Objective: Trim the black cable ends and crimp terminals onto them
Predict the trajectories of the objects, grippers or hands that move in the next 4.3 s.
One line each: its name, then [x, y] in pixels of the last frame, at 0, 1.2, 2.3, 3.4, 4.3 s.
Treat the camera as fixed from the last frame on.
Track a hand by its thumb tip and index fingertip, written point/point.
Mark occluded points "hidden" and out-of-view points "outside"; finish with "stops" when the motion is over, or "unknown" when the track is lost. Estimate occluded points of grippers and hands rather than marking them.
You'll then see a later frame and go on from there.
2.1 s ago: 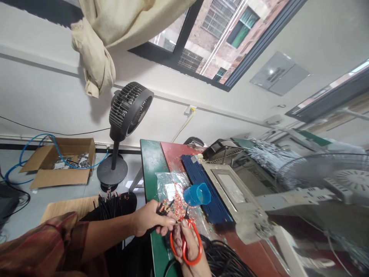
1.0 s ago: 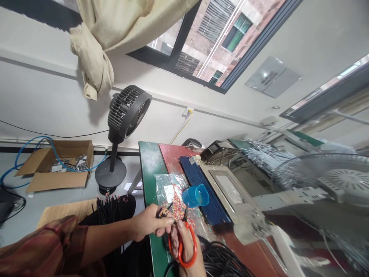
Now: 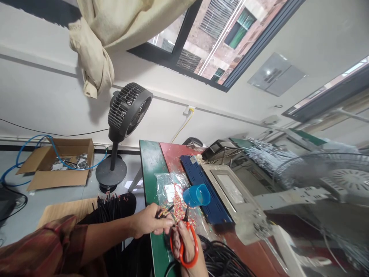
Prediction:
orange-handled scissors: [186, 237] [182, 236] [167, 234] hidden [289, 209]
black cable: [174, 228] [173, 223] [162, 230] hidden [277, 233]
left hand: [176, 223]/[170, 229] [175, 219]/[172, 224] [169, 207]/[169, 216] [178, 213]/[175, 219] [178, 212]/[173, 222]
right hand: [180, 221]/[177, 241] [179, 220]/[172, 239] [168, 236]/[164, 224] unknown

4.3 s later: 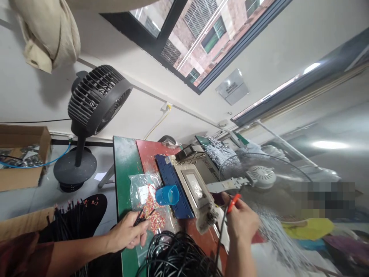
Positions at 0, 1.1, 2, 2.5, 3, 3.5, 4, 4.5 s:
orange-handled scissors: [233, 203] [215, 193] [215, 194] [218, 198] [192, 211] [189, 213] [211, 220] [212, 203]
black cable: [223, 222] [208, 211] [208, 211] [209, 213] [181, 220] [177, 220] [197, 229] [200, 211]
left hand: [151, 220]/[146, 228] [151, 225]/[147, 236] [149, 224]/[146, 232] [150, 225]/[147, 232] [150, 220]/[149, 218] [150, 220]/[149, 220] stops
right hand: [224, 194]/[225, 199] [209, 189]/[212, 193] [209, 188]/[212, 192] [210, 189]/[211, 194] [186, 203]/[185, 208] [183, 204]/[183, 206] [201, 208]/[202, 204] [208, 200]/[207, 198]

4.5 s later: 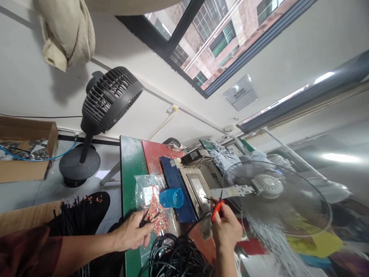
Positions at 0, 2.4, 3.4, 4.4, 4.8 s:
orange-handled scissors: [217, 209] outside [165, 242] [154, 244] [153, 244]
bundle of black cables: [144, 222] [138, 235] [136, 224] [134, 209] [138, 212]
black cable: [204, 215] outside hidden hidden hidden
left hand: [155, 222]/[154, 222] [159, 244]/[150, 242] [151, 234]/[146, 234] [153, 215]/[148, 214] [153, 217]/[145, 223]
right hand: [214, 206]/[212, 203] outside/[200, 275] [154, 238]/[154, 225] [147, 244]/[142, 238] [147, 240]/[141, 239]

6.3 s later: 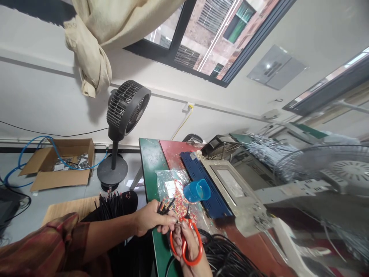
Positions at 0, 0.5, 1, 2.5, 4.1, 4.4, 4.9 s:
bundle of black cables: [162, 210] [163, 213] [162, 211] [160, 210] [159, 208] [155, 212] [156, 209]
black cable: [176, 224] [177, 226] [178, 222] [176, 221] [174, 221] [169, 223] [174, 233]
left hand: [179, 222]/[175, 227] [178, 225]/[173, 229] [179, 221]/[174, 222] [177, 218]/[173, 222] [175, 218]/[170, 220] [173, 210]/[170, 209] [173, 200]/[171, 207]
right hand: [182, 222]/[177, 235] [183, 224]/[178, 237] [184, 219]/[178, 239] [181, 219]/[177, 235] [184, 218]/[181, 234] [173, 224]/[175, 221] [182, 237]/[179, 226]

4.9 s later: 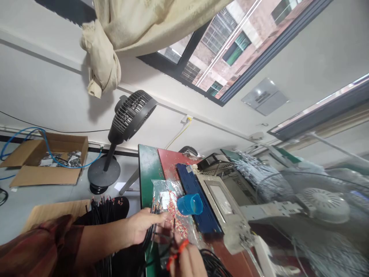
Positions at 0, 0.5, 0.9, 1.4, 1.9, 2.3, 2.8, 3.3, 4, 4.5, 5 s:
orange-handled scissors: [178, 251] [214, 219] [209, 216] [214, 217] [261, 215] [245, 208] [244, 207] [244, 206] [243, 205] stops
bundle of black cables: [153, 220] [154, 223] [154, 220] [157, 219] [164, 216] [164, 220] stops
black cable: [168, 246] [202, 231] [198, 228] [203, 232] [247, 233] [236, 226] [236, 224] [236, 224] stops
left hand: [170, 212]/[166, 219] [169, 219]/[165, 220] [167, 218]/[167, 217] [167, 218]/[165, 223] [172, 217]/[172, 219] [173, 221]/[169, 231] stops
right hand: [177, 251]/[173, 239] [206, 207]/[205, 213] [203, 206]/[202, 214] [208, 207]/[206, 211] [248, 202]/[251, 208] [237, 198]/[239, 202] [235, 199]/[237, 203] [234, 199]/[235, 201] [231, 196]/[232, 201] stops

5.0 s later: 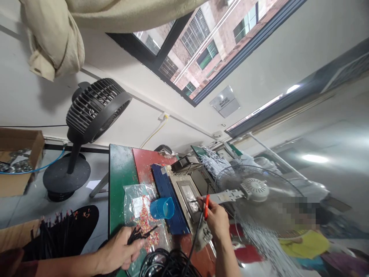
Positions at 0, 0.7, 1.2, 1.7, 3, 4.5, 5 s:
orange-handled scissors: [206, 204] [208, 207] [208, 208] [179, 225] outside [152, 265] [151, 265]
bundle of black cables: [135, 235] [135, 235] [135, 234] [133, 234] [123, 255] [126, 232] [130, 230]
black cable: [200, 222] [201, 224] [201, 225] [169, 227] [156, 269] hidden hidden
left hand: [145, 238]/[140, 243] [147, 238]/[141, 244] [146, 238]/[140, 243] [144, 233]/[139, 240] [145, 261]/[138, 262] [147, 236]/[138, 232] [151, 238]/[143, 232]
right hand: [198, 197]/[199, 200] [199, 199]/[199, 200] [200, 201]/[202, 202] [175, 218]/[175, 218] outside/[163, 263] [147, 264]/[140, 257] [142, 263]/[136, 257]

